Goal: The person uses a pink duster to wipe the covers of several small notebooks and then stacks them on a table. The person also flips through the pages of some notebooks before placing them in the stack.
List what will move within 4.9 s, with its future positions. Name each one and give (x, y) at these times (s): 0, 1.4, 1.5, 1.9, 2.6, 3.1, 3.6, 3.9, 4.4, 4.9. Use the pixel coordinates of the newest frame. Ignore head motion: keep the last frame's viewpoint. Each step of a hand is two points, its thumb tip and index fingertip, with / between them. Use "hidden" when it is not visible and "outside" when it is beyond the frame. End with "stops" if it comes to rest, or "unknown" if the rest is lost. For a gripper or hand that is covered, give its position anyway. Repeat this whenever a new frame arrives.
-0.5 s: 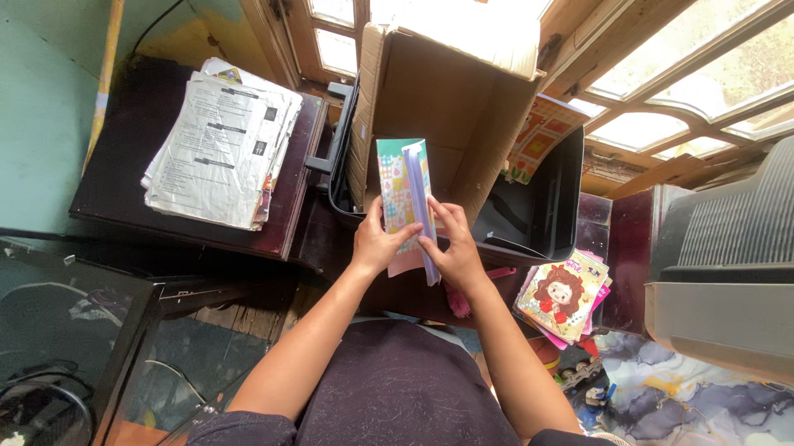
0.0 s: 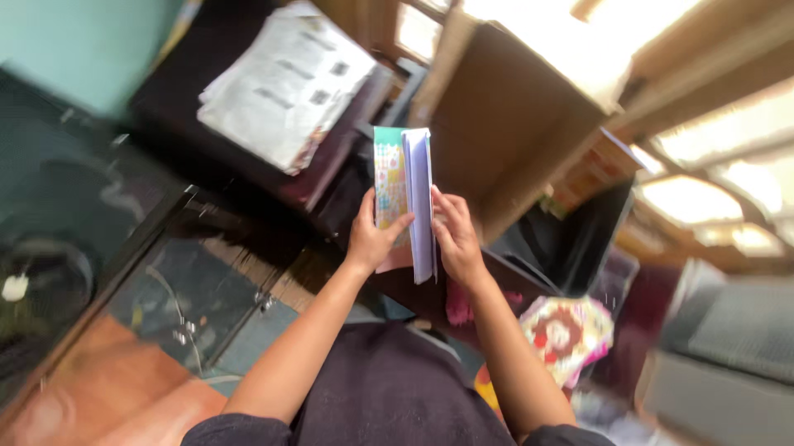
pastel patterned notebook: (403, 201) (281, 258) (281, 255) (311, 229) (391, 226) (407, 224) (336, 242) (255, 267) (172, 299) (144, 310)
left hand: (410, 216)/(385, 188) (294, 274)/(244, 252) (292, 271)/(247, 249) (300, 247)/(258, 220) (396, 252)/(377, 220) (413, 250)/(407, 243) (354, 268)/(347, 265) (266, 288)/(263, 287) (175, 325)/(184, 324) (147, 337)/(155, 328)
right hand: (430, 224)/(431, 188) (308, 281)/(303, 226) (307, 277)/(303, 223) (328, 259)/(346, 196) (405, 265)/(442, 213) (419, 283)/(430, 221) (365, 300)/(353, 237) (296, 311)/(282, 239) (226, 300)/(188, 251) (189, 301)/(151, 262)

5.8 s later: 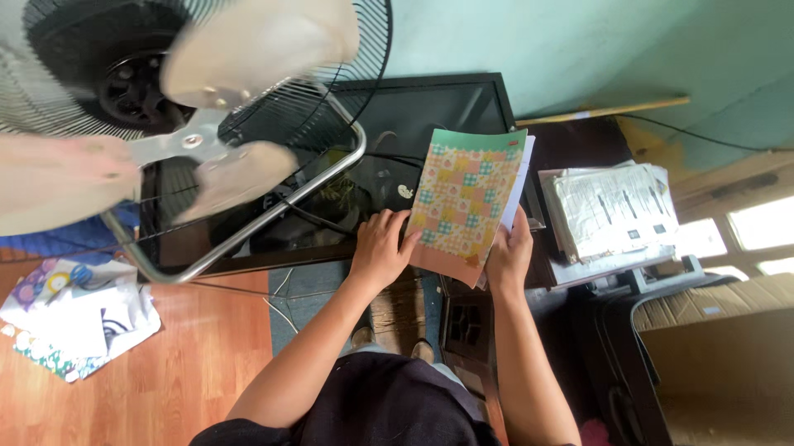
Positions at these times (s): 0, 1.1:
pastel patterned notebook: (465, 204) (501, 205)
left hand: (418, 231)/(406, 212) (458, 219)/(452, 190)
right hand: (499, 223)/(501, 197) (529, 216)/(532, 190)

